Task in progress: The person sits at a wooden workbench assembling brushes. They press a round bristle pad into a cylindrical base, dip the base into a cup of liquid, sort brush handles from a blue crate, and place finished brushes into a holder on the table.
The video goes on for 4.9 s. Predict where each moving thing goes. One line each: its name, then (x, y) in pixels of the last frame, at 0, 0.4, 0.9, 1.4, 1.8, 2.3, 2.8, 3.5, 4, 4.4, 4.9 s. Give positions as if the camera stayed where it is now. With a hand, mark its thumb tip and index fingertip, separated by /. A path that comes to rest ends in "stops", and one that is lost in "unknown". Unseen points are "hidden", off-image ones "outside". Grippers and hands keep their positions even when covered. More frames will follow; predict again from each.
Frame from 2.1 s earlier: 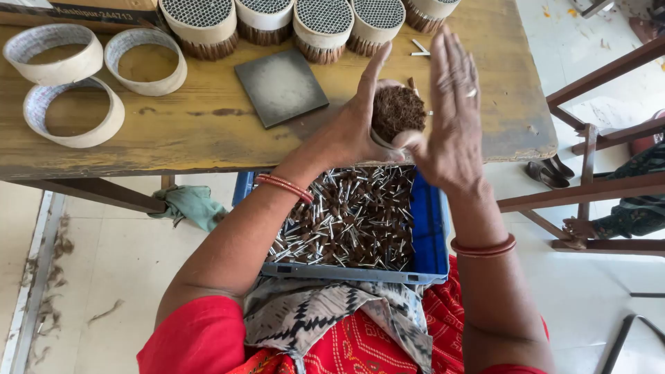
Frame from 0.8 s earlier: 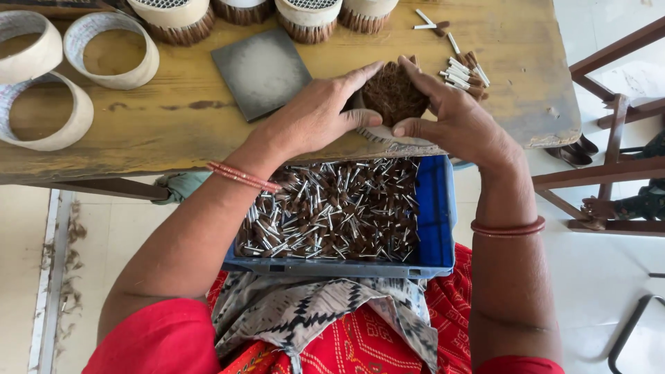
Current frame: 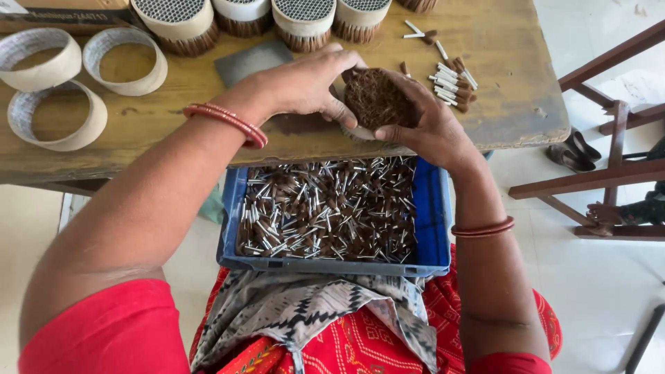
round bundle of brown brushes in a tape ring: (378, 103) (369, 108) (364, 105) (362, 105) (371, 102) (374, 98) (368, 114) (252, 58) (300, 99) (257, 58) (291, 86)
left hand: (352, 129)/(362, 75) (335, 127)/(369, 57) (338, 136)/(355, 72) (342, 136)/(352, 75) (349, 135)/(358, 65) (350, 128)/(337, 70) (352, 146)/(364, 76) (281, 84)/(236, 28) (320, 136)/(285, 62) (337, 112)/(283, 22) (314, 107)/(274, 50)
right hand: (378, 134)/(385, 71) (369, 149)/(377, 67) (369, 139)/(370, 80) (369, 145)/(371, 74) (369, 140)/(382, 67) (391, 122)/(394, 79) (367, 150)/(379, 80) (450, 193)/(444, 181) (434, 197)/(432, 189) (430, 201)/(429, 190) (426, 199)/(426, 189)

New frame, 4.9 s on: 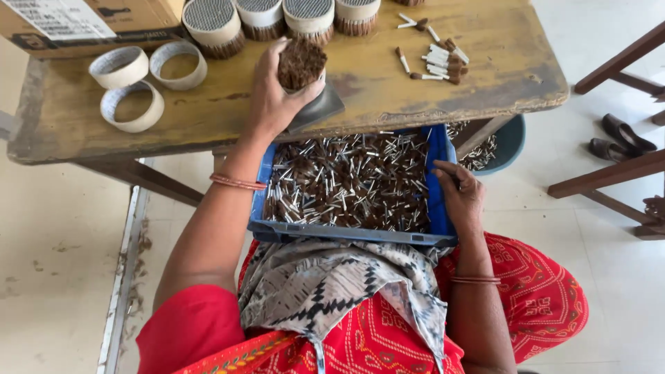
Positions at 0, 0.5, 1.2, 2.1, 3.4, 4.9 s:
round bundle of brown brushes in a tape ring: (301, 68) (309, 51) (308, 79) (300, 58) (307, 73) (264, 36)
left hand: (322, 84)/(286, 38) (334, 97)/(315, 23) (326, 100)/(291, 43) (319, 81)/(282, 40) (330, 101)/(282, 31) (289, 51)/(286, 26)

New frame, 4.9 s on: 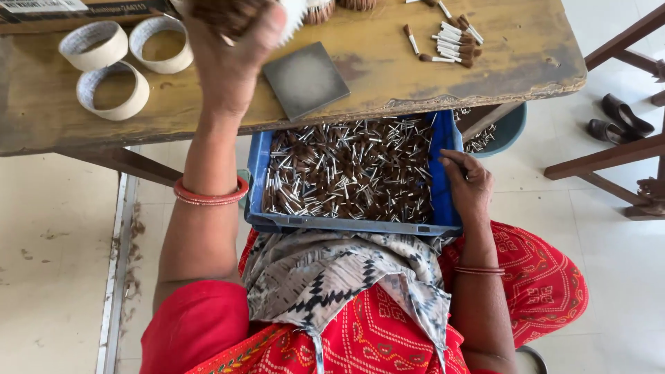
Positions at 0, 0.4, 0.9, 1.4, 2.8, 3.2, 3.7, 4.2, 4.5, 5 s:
round bundle of brown brushes in a tape ring: (255, 15) (291, 49) (302, 56) (291, 17) (289, 50) (295, 50) (293, 64) (298, 43) (297, 67) (294, 46)
left hand: (284, 32)/(280, 2) (320, 76)/(281, 16) (323, 89)/(290, 20) (324, 66)/outside (313, 79)/(265, 16) (324, 90)/(288, 20) (317, 91)/(260, 13) (307, 62)/(275, 20) (321, 97)/(271, 17) (311, 70)/(268, 11)

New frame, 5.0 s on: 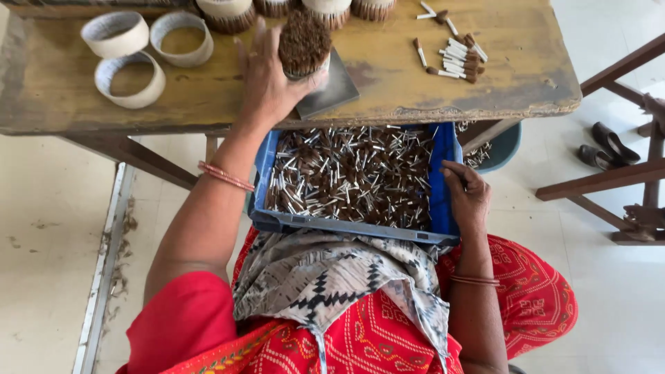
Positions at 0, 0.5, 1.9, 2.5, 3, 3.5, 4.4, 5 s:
round bundle of brown brushes in a tape ring: (306, 49) (306, 44) (317, 63) (316, 66) (312, 50) (311, 34) (317, 62) (316, 54)
left hand: (321, 73)/(283, 14) (331, 91)/(296, 17) (334, 99)/(306, 33) (338, 99)/(295, 22) (333, 74)/(296, 18) (340, 87)/(310, 9) (336, 96)/(305, 31) (334, 85)/(300, 25)

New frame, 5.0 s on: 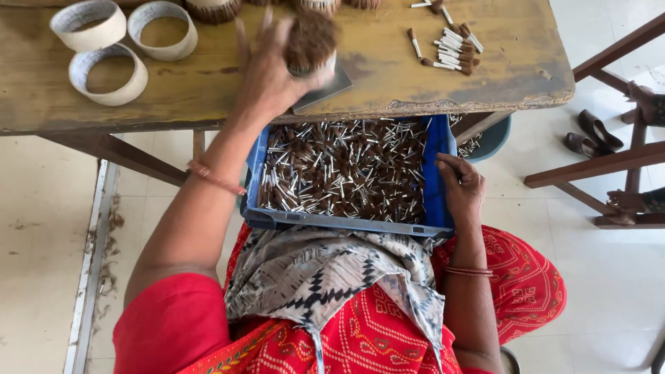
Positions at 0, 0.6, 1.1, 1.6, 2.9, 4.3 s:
round bundle of brown brushes in a tape ring: (312, 47) (302, 20) (313, 51) (298, 38) (305, 34) (310, 48)
left hand: (330, 80)/(296, 16) (335, 67)/outside (334, 88)/(296, 18) (323, 72)/(275, 12) (322, 69)/(284, 7) (332, 86)/(297, 17)

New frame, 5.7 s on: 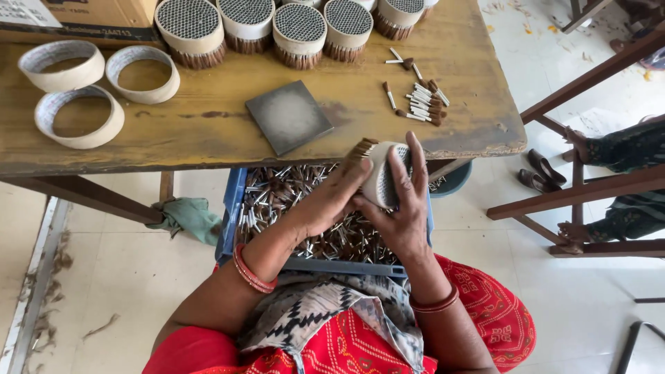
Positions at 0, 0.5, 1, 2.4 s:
round bundle of brown brushes in a tape ring: (382, 172) (465, 39) (455, 17) (455, 17)
left hand: (352, 153)/(371, 142) (233, 151)/(238, 124) (111, 83)/outside unknown
right hand: (352, 202)/(388, 151) (467, 60)/(485, 34) (492, 156)/(492, 144) (464, 207)/(461, 196)

